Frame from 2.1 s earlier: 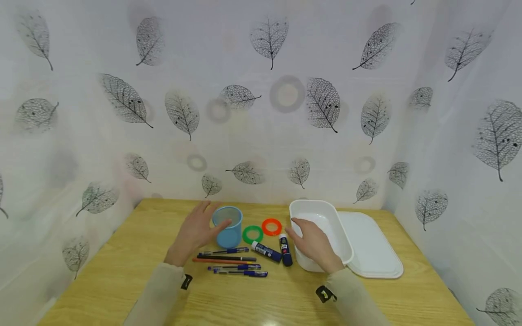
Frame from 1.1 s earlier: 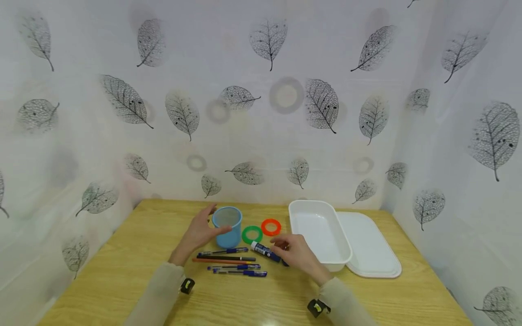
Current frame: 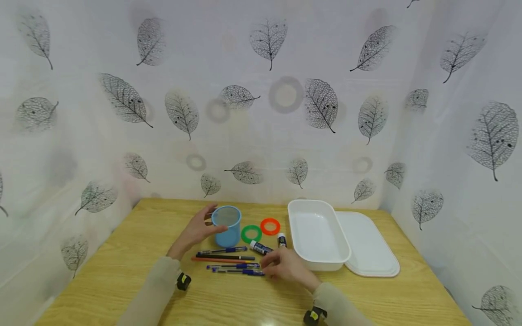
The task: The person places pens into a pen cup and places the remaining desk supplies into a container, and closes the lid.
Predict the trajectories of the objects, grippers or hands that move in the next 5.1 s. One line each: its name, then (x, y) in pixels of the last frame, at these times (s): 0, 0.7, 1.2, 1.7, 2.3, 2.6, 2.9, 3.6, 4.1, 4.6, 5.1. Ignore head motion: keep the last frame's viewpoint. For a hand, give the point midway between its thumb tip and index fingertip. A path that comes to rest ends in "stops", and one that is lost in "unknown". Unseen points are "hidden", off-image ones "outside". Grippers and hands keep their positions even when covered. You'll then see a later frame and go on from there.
blue gel pen with clear barrel: (239, 273) (239, 272) (239, 272) (239, 273) (239, 272) (239, 273) (239, 274) (241, 265) (245, 255) (249, 247) (253, 242)
right hand: (261, 270) (260, 271) (259, 274) (259, 276) (259, 276) (259, 277) (259, 275) (258, 259) (258, 242) (261, 231) (265, 222)

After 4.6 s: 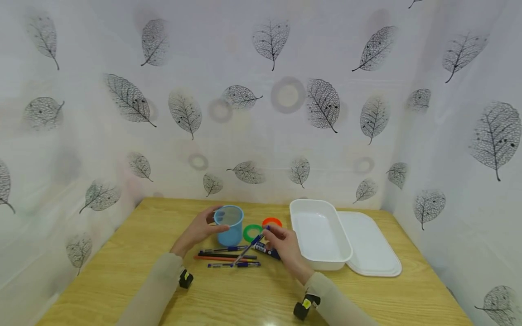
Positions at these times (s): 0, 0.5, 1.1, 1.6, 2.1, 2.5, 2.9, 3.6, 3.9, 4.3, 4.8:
blue gel pen with clear barrel: (251, 246) (255, 241) (260, 234) (261, 227) (261, 223) (262, 221) (262, 217) (258, 208) (253, 207) (247, 210) (239, 213)
right hand: (263, 230) (267, 221) (273, 216) (276, 211) (276, 209) (276, 208) (278, 203) (274, 197) (268, 196) (258, 196) (248, 197)

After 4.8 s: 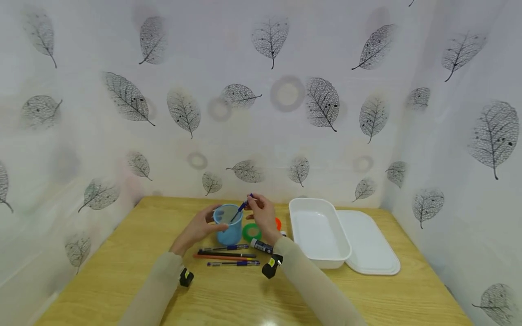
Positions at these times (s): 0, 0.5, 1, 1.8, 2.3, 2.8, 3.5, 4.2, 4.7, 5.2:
right hand: (248, 196) (240, 196) (236, 196) (230, 201) (230, 200) (234, 201) (241, 208) (243, 217) (244, 230) (244, 246)

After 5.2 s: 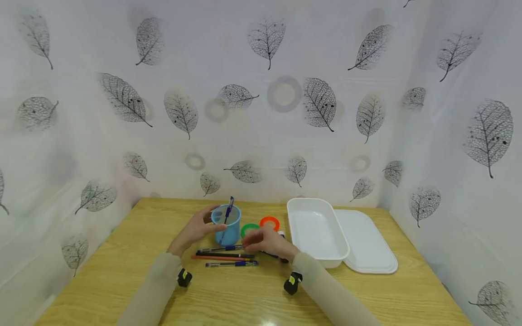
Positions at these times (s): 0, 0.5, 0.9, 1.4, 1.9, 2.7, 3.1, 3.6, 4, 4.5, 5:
blue gel pen with clear barrel: (232, 264) (232, 264) (231, 266) (232, 267) (233, 268) (231, 270) (232, 268) (232, 260) (238, 252) (242, 246) (247, 235)
right hand: (242, 247) (243, 258) (242, 262) (244, 266) (246, 269) (246, 270) (247, 266) (246, 254) (250, 238) (253, 230) (259, 219)

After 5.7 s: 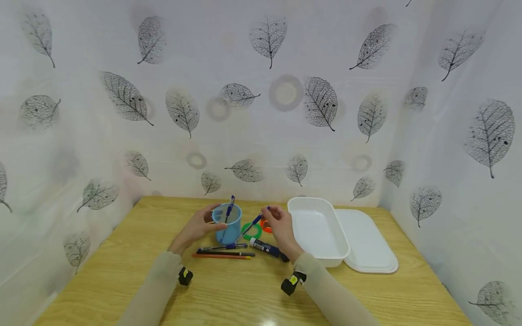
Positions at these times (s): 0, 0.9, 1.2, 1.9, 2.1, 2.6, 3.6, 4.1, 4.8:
blue gel pen with clear barrel: (252, 225) (257, 217) (257, 214) (255, 203) (252, 203) (247, 203) (237, 212) (235, 215) (233, 216)
right hand: (262, 210) (265, 199) (264, 196) (264, 188) (262, 187) (254, 188) (238, 199) (235, 203) (233, 203)

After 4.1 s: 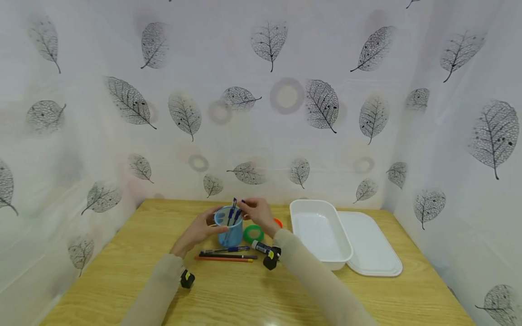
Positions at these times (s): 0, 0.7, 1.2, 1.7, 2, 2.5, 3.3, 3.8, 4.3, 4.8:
right hand: (236, 205) (235, 205) (234, 205) (236, 206) (237, 206) (237, 204) (237, 205) (241, 209) (242, 215) (243, 223)

